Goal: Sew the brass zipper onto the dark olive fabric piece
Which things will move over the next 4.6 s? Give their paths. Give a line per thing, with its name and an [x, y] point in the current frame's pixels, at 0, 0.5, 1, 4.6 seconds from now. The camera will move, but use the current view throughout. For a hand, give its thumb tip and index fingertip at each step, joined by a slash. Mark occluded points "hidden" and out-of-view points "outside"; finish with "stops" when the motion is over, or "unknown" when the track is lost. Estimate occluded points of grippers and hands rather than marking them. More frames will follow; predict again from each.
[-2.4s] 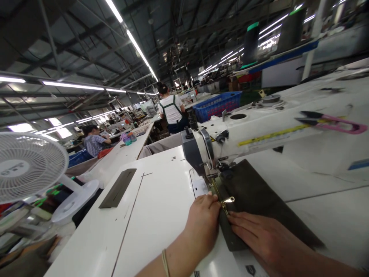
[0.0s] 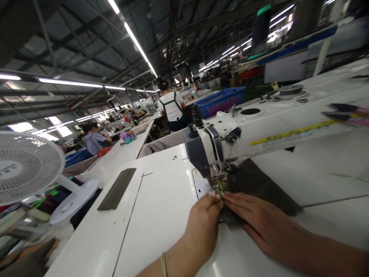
dark olive fabric piece with brass zipper: [251, 189] [251, 188] [250, 182] [269, 211]
left hand: [221, 208]/[229, 205] [219, 208]/[224, 202] [218, 199]/[224, 200] [223, 208]/[225, 203]
right hand: [245, 217]/[222, 202] [239, 212]/[223, 201] [235, 202]/[219, 195] unknown

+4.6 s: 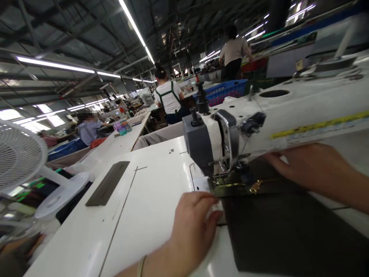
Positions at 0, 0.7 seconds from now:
left hand: [224, 209]/[226, 203] [217, 196]/[222, 197]

